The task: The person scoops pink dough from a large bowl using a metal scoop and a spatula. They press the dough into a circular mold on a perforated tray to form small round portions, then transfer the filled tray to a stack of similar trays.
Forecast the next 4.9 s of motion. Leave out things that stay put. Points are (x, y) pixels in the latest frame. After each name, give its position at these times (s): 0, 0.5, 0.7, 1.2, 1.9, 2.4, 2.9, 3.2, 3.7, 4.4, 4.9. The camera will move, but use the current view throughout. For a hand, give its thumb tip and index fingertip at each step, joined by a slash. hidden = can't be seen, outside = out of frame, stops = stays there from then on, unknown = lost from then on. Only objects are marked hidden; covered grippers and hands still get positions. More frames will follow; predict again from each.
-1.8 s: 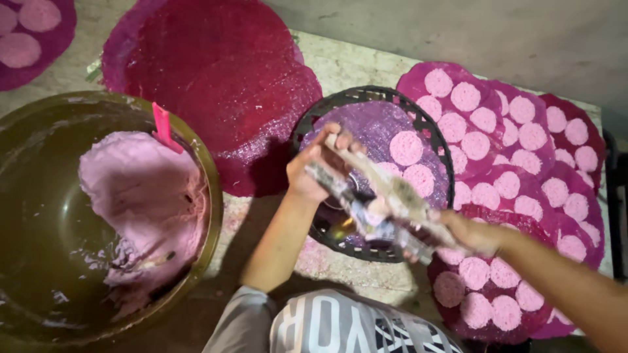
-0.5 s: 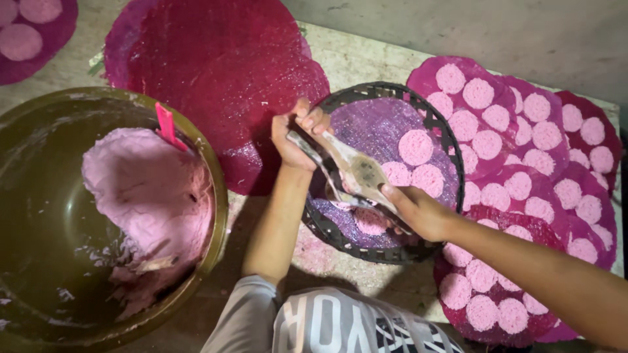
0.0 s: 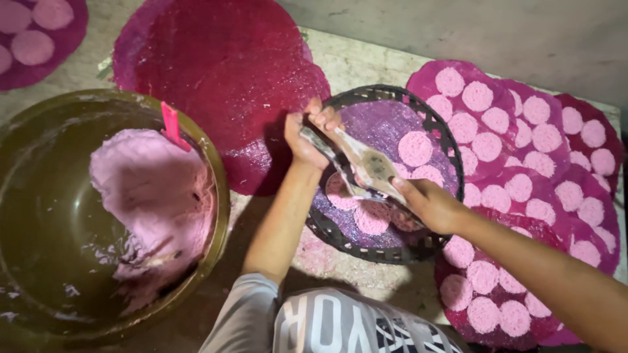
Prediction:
hand dough press with brass nozzle: (369, 171) (390, 171) (430, 188) (460, 207) (436, 195) (364, 152) (349, 147) (348, 135) (349, 134) (354, 128) (417, 154)
white ring mold: (342, 191) (342, 191) (350, 194) (349, 196) (336, 155) (332, 164) stops
left hand: (298, 109)/(310, 115) (332, 193)/(337, 153) (339, 218)/(348, 168) (343, 221)/(349, 169) (330, 155)/(328, 121) (275, 90)/(305, 104) (264, 99)/(286, 115) (261, 80)/(286, 98) (266, 87)/(287, 102) (299, 121)/(310, 130) (321, 179)/(306, 143)
right hand: (397, 182)/(397, 202) (428, 223)/(397, 205) (456, 242)/(412, 217) (477, 261)/(437, 229) (458, 241)/(415, 225) (398, 153)/(395, 185) (377, 152)/(391, 180) (374, 141)/(382, 160) (377, 139)/(386, 163) (384, 141)/(383, 162) (435, 188)/(405, 194)

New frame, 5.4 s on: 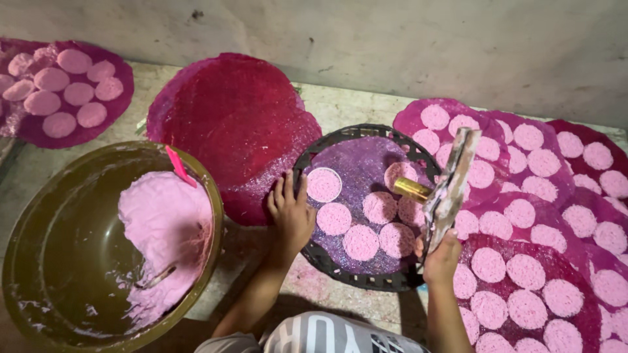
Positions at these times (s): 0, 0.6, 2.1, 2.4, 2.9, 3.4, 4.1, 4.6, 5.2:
hand dough press with brass nozzle: (444, 199) (448, 201) (360, 293) (308, 344) outside outside (18, 273) outside outside
long metal spatula knife: (157, 277) (157, 277) (157, 277) (157, 277) (157, 277) (131, 282) (67, 268) (31, 259) (61, 261)
left hand: (310, 207)/(305, 176) (319, 204)/(302, 172) (354, 332)/(381, 302) outside/(318, 350) outside outside (47, 286)/(24, 252) outside (19, 250)/outside
right hand: (457, 230)/(425, 233) (462, 236)/(427, 236) (392, 321)/(406, 291) outside/(362, 316) (175, 315)/(170, 292) (146, 293)/(139, 274) (90, 288)/(90, 257) (52, 269)/(26, 258) (110, 277)/(77, 259)

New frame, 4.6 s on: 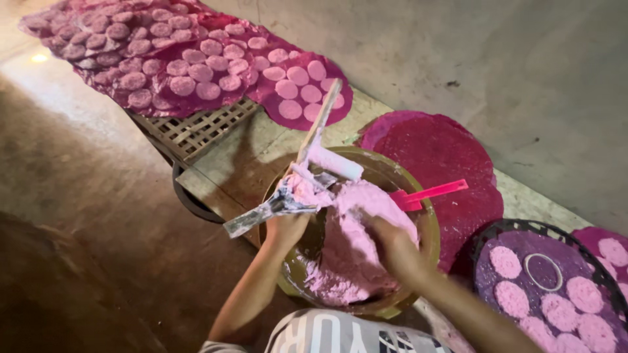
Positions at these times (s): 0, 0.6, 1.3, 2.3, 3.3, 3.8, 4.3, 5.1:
hand dough press with brass nozzle: (299, 181) (294, 170) (314, 181) (321, 212) (297, 190) (291, 191) (295, 186) (273, 167)
long metal spatula knife: (355, 214) (333, 219) (376, 201) (396, 234) (316, 197) (317, 208) (312, 184) (331, 231)
left hand: (311, 198)/(306, 185) (306, 194)/(300, 169) (312, 196)/(319, 172) (335, 228)/(336, 204) (314, 204)/(307, 188) (306, 202)/(304, 191) (306, 202)/(300, 184) (289, 182)/(293, 181)
right hand: (368, 230)/(352, 210) (363, 253)/(347, 225) (400, 217)/(380, 201) (371, 246)/(363, 225) (363, 247)/(347, 213) (348, 243)/(343, 255) (340, 221)/(334, 240) (362, 253)/(347, 256)

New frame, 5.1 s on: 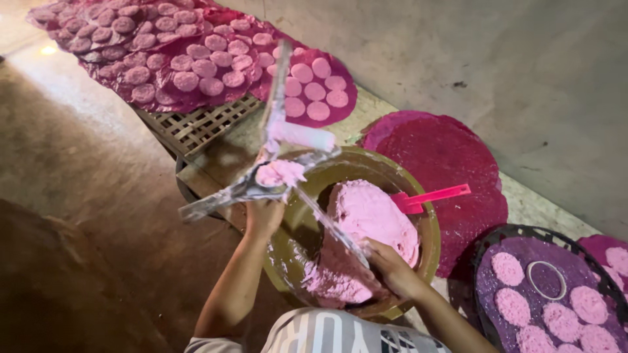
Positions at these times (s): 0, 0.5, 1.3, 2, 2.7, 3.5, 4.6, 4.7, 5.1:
hand dough press with brass nozzle: (272, 162) (278, 163) (277, 149) (311, 191) (305, 202) (284, 168) (296, 181) stops
long metal spatula knife: (332, 226) (321, 226) (331, 209) (368, 203) (363, 220) (324, 227) (366, 204) (363, 212) (394, 269)
left hand: (288, 176)/(292, 175) (293, 177)/(278, 151) (297, 178)/(285, 155) (317, 200)/(309, 161) (318, 211)/(322, 193) (297, 188)/(288, 163) (310, 199)/(312, 178) (314, 192)/(308, 170) (304, 221)/(303, 203)
right hand: (363, 249)/(348, 252) (357, 256)/(344, 223) (357, 234)/(348, 212) (406, 216)/(399, 212) (426, 244)/(403, 214) (362, 257)/(343, 225) (396, 223)/(382, 222) (390, 229)/(380, 230) (392, 252)/(401, 207)

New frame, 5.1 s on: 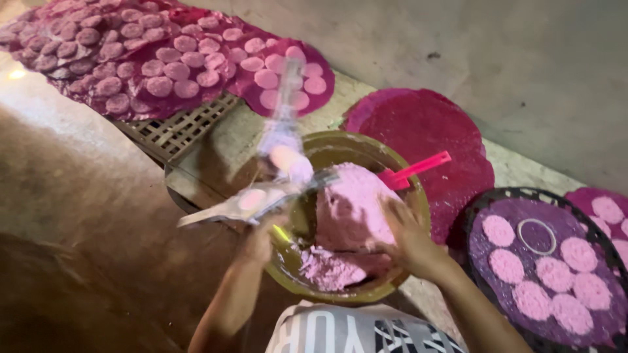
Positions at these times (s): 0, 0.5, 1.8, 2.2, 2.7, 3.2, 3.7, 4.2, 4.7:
hand dough press with brass nozzle: (270, 181) (461, 296) outside outside outside (613, 241) (615, 234) (620, 241) (617, 233)
white ring mold: (536, 236) (536, 236) (576, 249) stops
left hand: (283, 219)/(281, 202) (441, 313)/(445, 283) (552, 268)/(566, 253) (601, 227)/outside (586, 183)/(600, 175) (545, 169)/(562, 172) (556, 164)/(575, 168) (561, 170)/(580, 173) (580, 165)/(599, 168)
right hand: (372, 240)/(376, 194) (544, 332)/(530, 266) outside outside/(606, 339) outside outside/(623, 285) outside outside outside/(619, 270)

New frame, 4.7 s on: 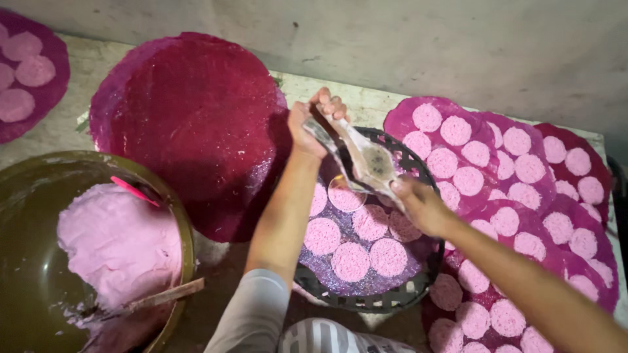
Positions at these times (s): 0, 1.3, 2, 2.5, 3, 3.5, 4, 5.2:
hand dough press with brass nozzle: (368, 164) (473, 213) (464, 224) (438, 233) (438, 242) (429, 237) (342, 231) (284, 189)
white ring mold: (346, 193) (357, 154) (297, 197) (289, 225) (243, 183) (302, 209) (294, 212) (294, 212)
left hand: (308, 104)/(324, 101) (357, 176)/(345, 128) (278, 238)/(270, 214) (281, 208)/(276, 204) (255, 204)/(257, 194) (299, 232)/(305, 226) (238, 165)/(287, 160) (208, 144)/(226, 158)
right hand: (396, 184)/(392, 190) (478, 270)/(445, 235) (473, 279)/(435, 245) (449, 292)/(418, 253) (445, 289)/(413, 269) (440, 290)/(406, 263) (379, 226)/(367, 252) (317, 196)/(327, 209)

